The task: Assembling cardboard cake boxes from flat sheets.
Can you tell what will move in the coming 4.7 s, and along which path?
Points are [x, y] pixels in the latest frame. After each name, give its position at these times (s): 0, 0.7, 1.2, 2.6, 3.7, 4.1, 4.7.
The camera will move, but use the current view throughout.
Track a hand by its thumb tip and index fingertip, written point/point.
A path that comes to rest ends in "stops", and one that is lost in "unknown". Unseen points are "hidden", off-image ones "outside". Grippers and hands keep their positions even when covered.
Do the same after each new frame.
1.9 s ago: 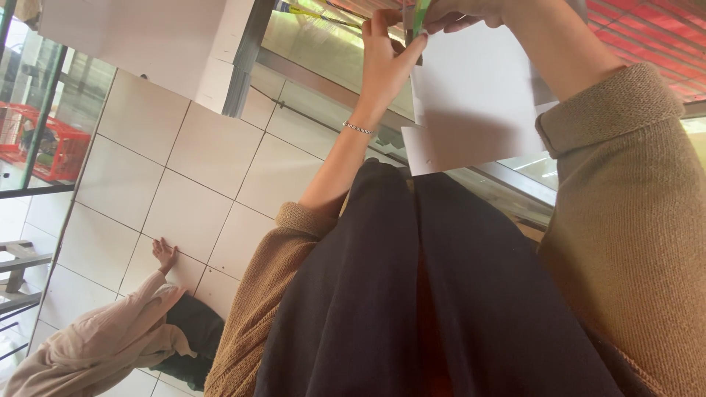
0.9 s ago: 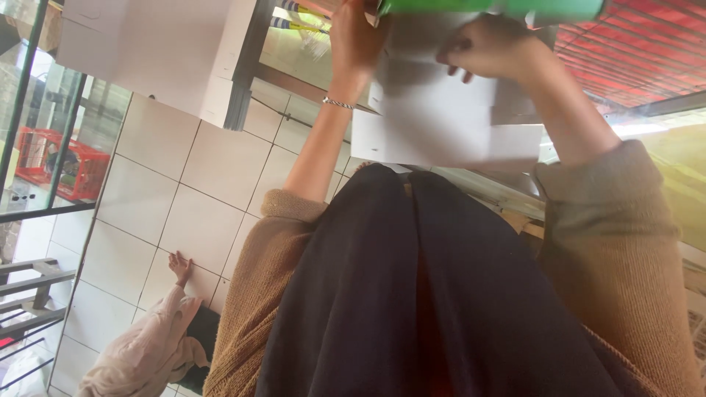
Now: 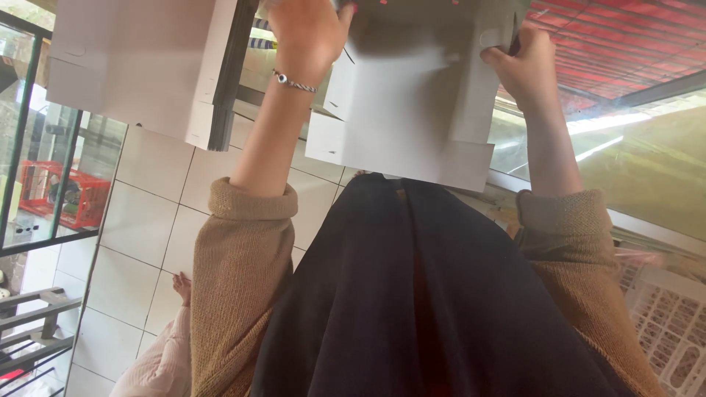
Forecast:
green and white cardboard cake box: [410, 79] [373, 70] [394, 75] [351, 72] [381, 66] [384, 64] [393, 76]
left hand: [357, 8]/[330, 25] outside/[451, 4] unknown
right hand: [485, 55]/[491, 43] [450, 44]/[447, 11] [468, 35]/[479, 17] [445, 27]/[446, 24] [451, 32]/[460, 30] [453, 23]/[464, 19] [465, 22]/[477, 14]

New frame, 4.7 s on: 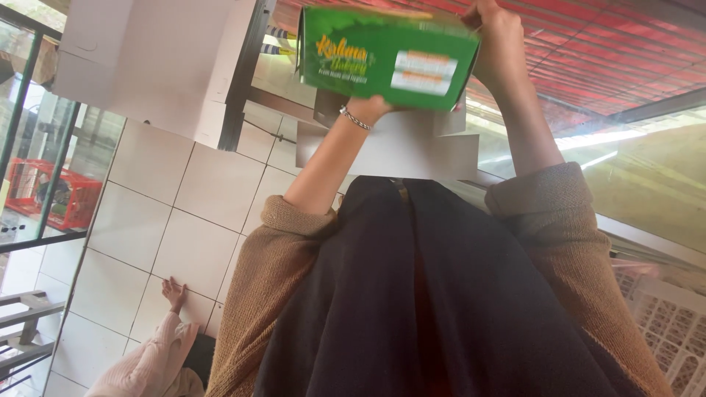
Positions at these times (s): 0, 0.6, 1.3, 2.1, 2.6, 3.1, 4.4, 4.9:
green and white cardboard cake box: [388, 83] [403, 81] [413, 75] [434, 72] [438, 67] [438, 55] stops
left hand: [452, 30]/[451, 11] [412, 18]/[404, 23] [349, 64]/[341, 55] [372, 79]/[354, 38] [364, 74]/[351, 39] [382, 94]/[373, 101] [398, 99]/[390, 104] [403, 113]/[381, 110]
right hand: [460, 32]/[471, 25] [459, 17]/[465, 6] [458, 27]/[465, 12] [376, 163]/[372, 138] [398, 135]/[404, 123] [405, 83]/[415, 73] [410, 89]/[399, 66] [404, 99]/[392, 87]

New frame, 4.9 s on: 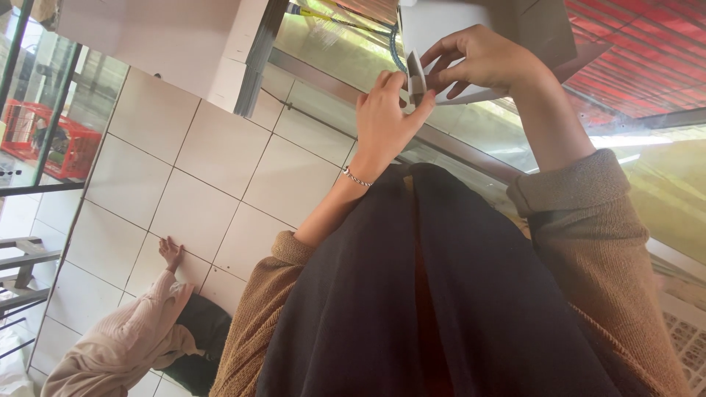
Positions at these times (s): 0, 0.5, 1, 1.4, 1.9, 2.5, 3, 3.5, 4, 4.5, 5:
green and white cardboard cake box: [483, 35] [483, 37] [475, 39] [463, 48] [450, 49] [435, 45] [420, 33] [411, 28] [410, 30] [408, 33] [414, 35]
left hand: [435, 95]/[410, 89] [423, 94]/[407, 87] [398, 72]/[386, 73] [399, 60]/[390, 49] [507, 112]/[506, 105] [461, 111]/[454, 113] [446, 73]/[438, 66] [434, 89]/[446, 58] [433, 96]/[451, 66] [439, 82]/[441, 65] [439, 81]/[451, 72]
right hand: [437, 80]/[423, 65] [428, 83]/[415, 70] [427, 72]/[420, 61] [539, 77]/[548, 67] [517, 77]/[541, 48] [511, 62]/[545, 37] [468, 82]/[501, 54] [461, 73]/[493, 53] [457, 76]/[488, 52] [442, 84]/[476, 59] [460, 89]/[491, 50]

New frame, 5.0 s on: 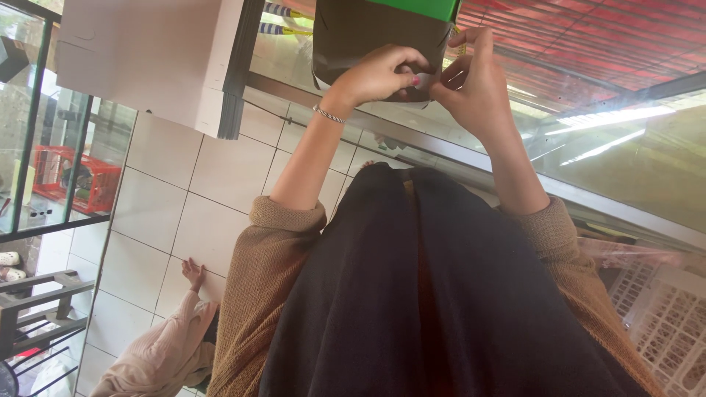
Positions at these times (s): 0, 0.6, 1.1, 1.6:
left hand: [415, 80]/[426, 69] [345, 55]/[343, 77] [310, 1]/outside outside
right hand: [434, 85]/[458, 43] [440, 75]/[469, 34] [463, 8]/outside outside

